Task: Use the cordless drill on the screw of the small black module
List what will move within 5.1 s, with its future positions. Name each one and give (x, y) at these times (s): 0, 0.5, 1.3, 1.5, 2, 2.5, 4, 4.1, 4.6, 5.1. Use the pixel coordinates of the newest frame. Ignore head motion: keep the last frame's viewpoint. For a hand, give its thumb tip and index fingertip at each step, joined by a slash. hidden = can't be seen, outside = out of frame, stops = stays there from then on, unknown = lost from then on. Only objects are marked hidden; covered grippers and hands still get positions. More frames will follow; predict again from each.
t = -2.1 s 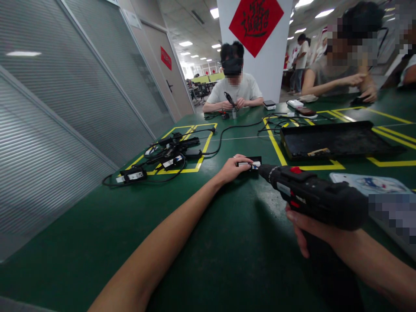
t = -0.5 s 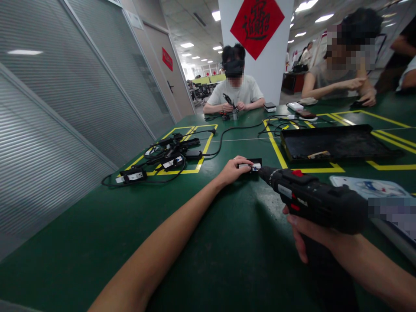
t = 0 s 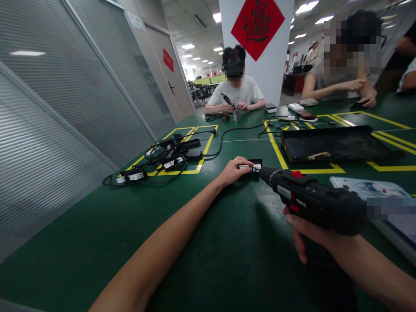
right hand: (283, 216)/(283, 218) (285, 214)/(278, 209) (284, 214)/(284, 218) (285, 215)/(283, 214) (284, 215)/(283, 214) (284, 217)/(291, 231) (284, 215)/(287, 226) (284, 215)/(290, 232) (285, 213)/(283, 217) (285, 214)/(278, 194)

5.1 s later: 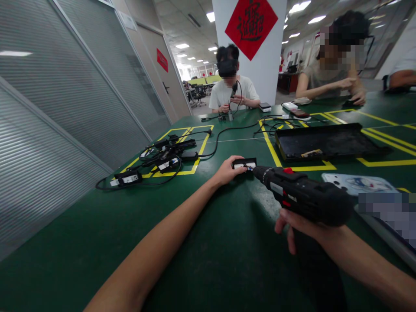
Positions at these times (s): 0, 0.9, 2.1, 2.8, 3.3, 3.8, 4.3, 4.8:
right hand: (277, 211)/(271, 192) (284, 214)/(276, 190) (281, 214)/(274, 202) (273, 218)/(268, 199) (275, 218)/(275, 217) (277, 218)/(275, 218) (277, 217)/(275, 219) (279, 217)/(274, 215)

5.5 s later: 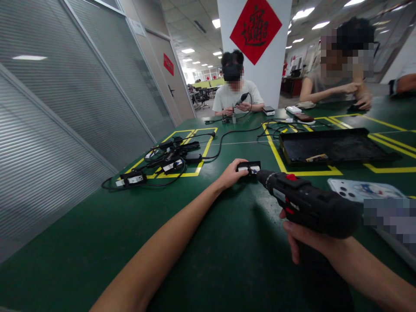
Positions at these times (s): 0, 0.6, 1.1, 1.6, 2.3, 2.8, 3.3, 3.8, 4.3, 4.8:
right hand: (280, 221)/(277, 213) (279, 222)/(277, 210) (285, 221)/(281, 224) (280, 221)/(279, 217) (282, 219)/(281, 221) unknown

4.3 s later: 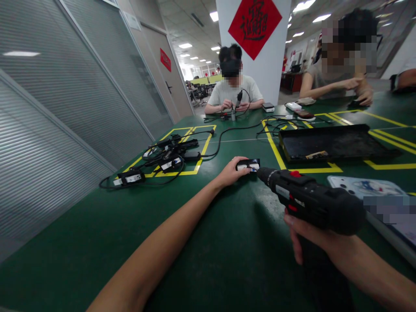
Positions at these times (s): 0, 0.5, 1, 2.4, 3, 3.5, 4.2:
right hand: (289, 218)/(282, 223) (285, 214)/(279, 214) (283, 217)/(279, 213) (281, 216)/(278, 216) (285, 216)/(276, 209) (282, 216)/(274, 205) (281, 215)/(280, 217)

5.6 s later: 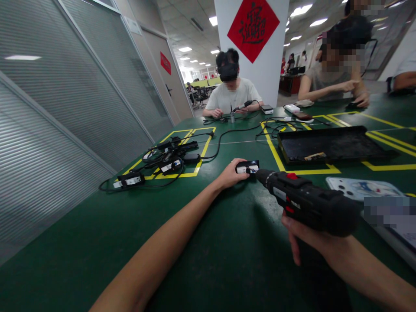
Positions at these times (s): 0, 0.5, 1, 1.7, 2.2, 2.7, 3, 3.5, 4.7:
right hand: (281, 218)/(284, 225) (279, 217)/(282, 227) (279, 218)/(279, 224) (279, 219)/(274, 198) (286, 223)/(278, 214) (286, 219)/(277, 211) (286, 220)/(277, 212) (286, 219)/(277, 211) (285, 220)/(278, 216)

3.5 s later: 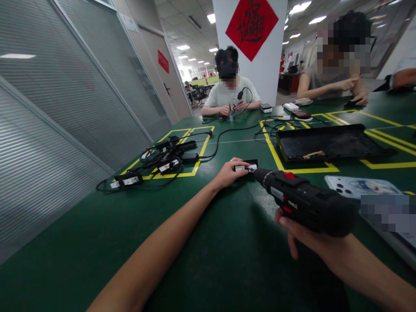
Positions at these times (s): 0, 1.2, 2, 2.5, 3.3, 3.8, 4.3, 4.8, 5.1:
right hand: (283, 220)/(274, 211) (282, 221)/(276, 216) (282, 220)/(288, 243) (283, 222)/(289, 243) (283, 220)/(278, 219) (283, 219)/(276, 216) (282, 220)/(291, 246) (283, 218)/(281, 232) (283, 215)/(278, 223)

